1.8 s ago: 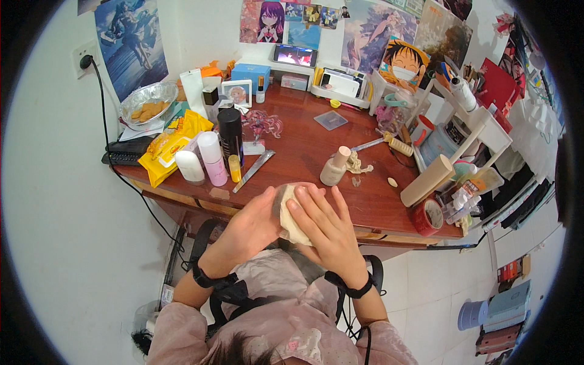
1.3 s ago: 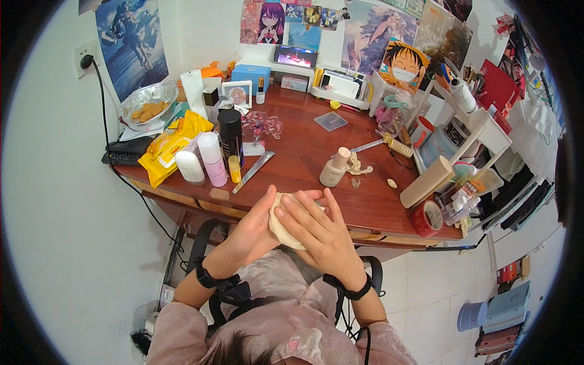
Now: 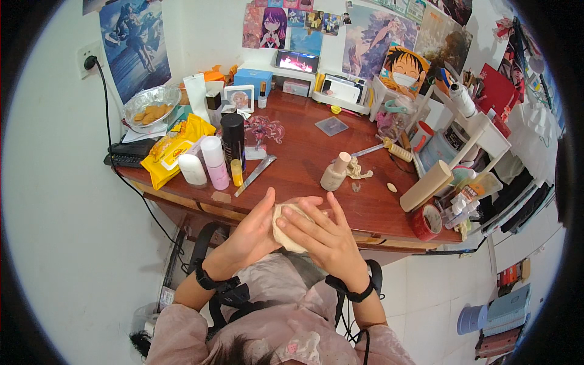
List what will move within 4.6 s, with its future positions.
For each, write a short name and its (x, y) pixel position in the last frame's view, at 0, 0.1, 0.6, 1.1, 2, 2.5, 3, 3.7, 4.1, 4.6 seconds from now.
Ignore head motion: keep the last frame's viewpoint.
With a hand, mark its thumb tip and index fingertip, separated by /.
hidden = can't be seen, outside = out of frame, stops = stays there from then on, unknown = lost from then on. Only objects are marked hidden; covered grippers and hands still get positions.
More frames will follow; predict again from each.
small clear blush compact: hidden hidden hidden hidden hidden (280, 210) (283, 213) (287, 217) (292, 211) (290, 204)
beige cleaning wipe: (288, 229) (288, 233) (303, 227) (315, 235) (293, 217) (298, 222) (289, 228) (302, 217) (307, 221) (327, 215)
left hand: (274, 188)/(315, 196) (273, 187)/(314, 194) (294, 211)/(309, 198) (303, 218)/(321, 202) (279, 188)/(311, 192) (281, 188)/(313, 189) (273, 188)/(313, 201) (292, 206)/(307, 194) (293, 198)/(315, 187) (297, 200)/(307, 207)
right hand: (302, 240)/(281, 220) (303, 243)/(281, 226) (312, 233)/(300, 211) (314, 240)/(310, 217) (291, 236)/(291, 197) (305, 237)/(291, 208) (296, 241)/(280, 210) (312, 230)/(300, 199) (317, 229)/(308, 209) (323, 224)/(326, 201)

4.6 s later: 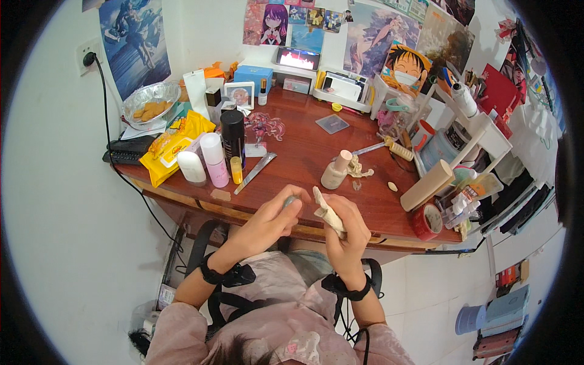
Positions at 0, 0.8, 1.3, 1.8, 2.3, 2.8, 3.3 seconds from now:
small clear blush compact: (290, 203) hidden hidden (305, 206) (304, 216) stops
beige cleaning wipe: (328, 214) (301, 229) (291, 229) (317, 228) stops
left hand: (298, 199)/(308, 205) (292, 197)/(305, 182) (277, 185)/(308, 203) (299, 201)/(312, 207) (302, 214)/(309, 217) (301, 216)/(310, 220) (297, 218)/(306, 214)
right hand: (323, 223)/(327, 200) (299, 236)/(298, 210) (301, 234)/(292, 213) (315, 231)/(315, 211) (320, 230)/(316, 205) (320, 232)/(322, 209) (319, 239)/(318, 204)

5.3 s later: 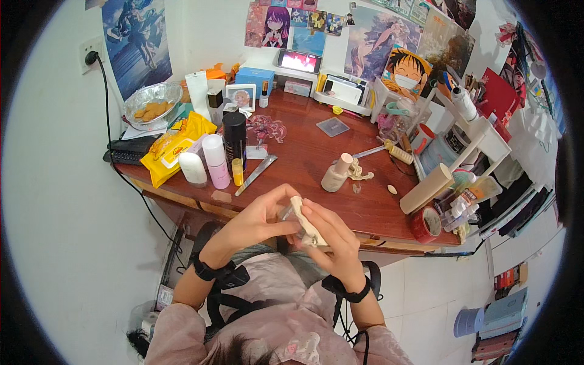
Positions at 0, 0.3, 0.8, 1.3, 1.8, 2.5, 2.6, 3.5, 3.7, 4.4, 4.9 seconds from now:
small clear blush compact: (290, 217) (294, 218) (294, 217) (295, 222) (296, 223) (297, 202) (298, 202) hidden hidden hidden hidden
beige cleaning wipe: (308, 225) (313, 224) (320, 227) (325, 236) (328, 237) (301, 231) (302, 231) (294, 223) (292, 218) (296, 227) (300, 228)
left hand: (301, 228)/(303, 209) (305, 229)/(314, 209) (305, 229)/(309, 215) (306, 235)/(312, 227) (306, 237)/(314, 227) (288, 197)/(306, 203) (289, 197)/(306, 201) (300, 216)/(304, 222) (300, 216)/(309, 204) (303, 231)/(305, 185) (309, 226)/(313, 192)
right hand: (303, 240)/(307, 209) (306, 239)/(310, 204) (322, 232)/(317, 209) (320, 240)/(317, 217) (319, 239)/(316, 220) (303, 253)/(287, 221) (306, 254)/(287, 224) (290, 252)/(296, 200) (296, 240)/(294, 200) (295, 243)/(298, 213) (308, 231)/(308, 214)

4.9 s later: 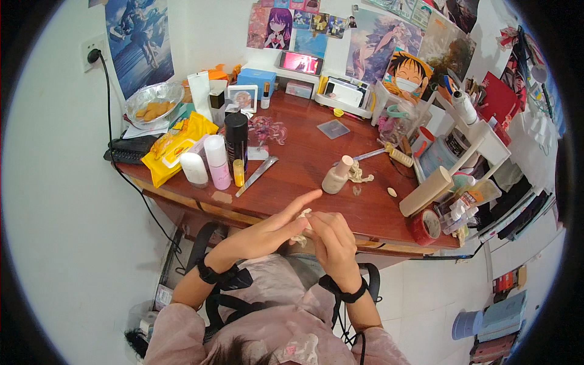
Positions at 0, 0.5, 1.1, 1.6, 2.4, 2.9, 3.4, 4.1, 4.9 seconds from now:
small clear blush compact: hidden (302, 211) (302, 209) (300, 204) (273, 191) (275, 194) (272, 191) (267, 186) (267, 186)
beige cleaning wipe: (300, 230) (315, 224) (311, 218) (317, 214) (336, 202) (336, 201) (323, 216) (356, 196) (363, 185)
pale pink bottle cap: (345, 164) (345, 164) (345, 164) (345, 164) (345, 164) (345, 164) (345, 164) (345, 164) (346, 177)
left hand: (309, 228)/(313, 193) (304, 222)/(314, 199) (301, 224)/(309, 190) (292, 213)/(302, 189) (274, 204)/(269, 175) (268, 203)/(274, 184) (270, 197)/(275, 176) (328, 185)/(331, 170) (341, 189)/(335, 177)
right hand: (308, 233)/(308, 215) (324, 227)/(321, 209) (307, 232)/(314, 193) (315, 220)/(317, 205) (341, 200)/(337, 200) (344, 198)/(347, 178) (338, 206)/(342, 206) (377, 196)/(385, 185) (374, 200)/(368, 189)

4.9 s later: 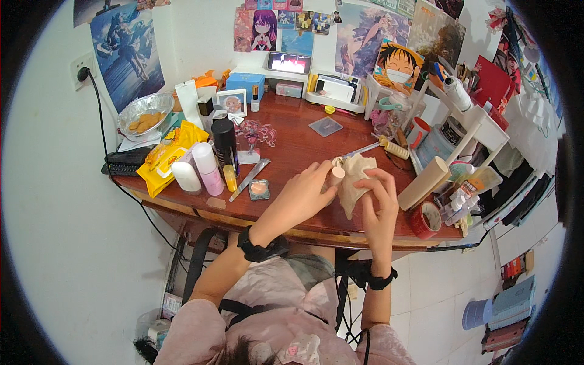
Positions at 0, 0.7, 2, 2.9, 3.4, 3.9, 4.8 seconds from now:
beige cleaning wipe: (355, 182) hidden (369, 186) (332, 196) (321, 203) (321, 219) (304, 250)
beige foundation bottle: (332, 185) (334, 199) hidden hidden hidden (326, 188) (326, 188)
pale pink bottle cap: (338, 174) (334, 177) (352, 165) (321, 201) (315, 214) hidden hidden
left hand: (333, 187)/(327, 175) (335, 190)/(333, 173) (352, 174)/(350, 158) (315, 217)/(317, 184) (307, 226)/(313, 202) (287, 213)/(304, 192) (305, 253)/(320, 235)
right hand: (368, 196)/(361, 185) (318, 204)/(331, 180) (368, 188)/(376, 171) (345, 214)/(339, 197) (321, 231)/(323, 201) (312, 231)/(320, 205) (300, 238)/(312, 187)

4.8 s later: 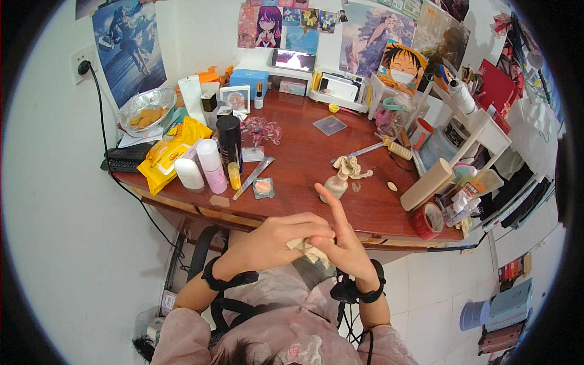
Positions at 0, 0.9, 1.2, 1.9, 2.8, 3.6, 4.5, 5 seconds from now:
beige cleaning wipe: (310, 250) (303, 235) (302, 235) (311, 228) (315, 229) (314, 236) stops
left hand: (312, 253)/(327, 235) (308, 237)/(317, 223) (305, 241)/(318, 229) (301, 231)/(316, 221) (301, 233)/(309, 223) (299, 231)/(314, 224) (304, 240)/(314, 233) (301, 237)/(311, 230)
right hand: (307, 238)/(320, 187) (317, 227)/(313, 216) (317, 232)/(310, 215) (306, 235)/(308, 209) (318, 228)/(306, 207) (316, 232)/(302, 218) stops

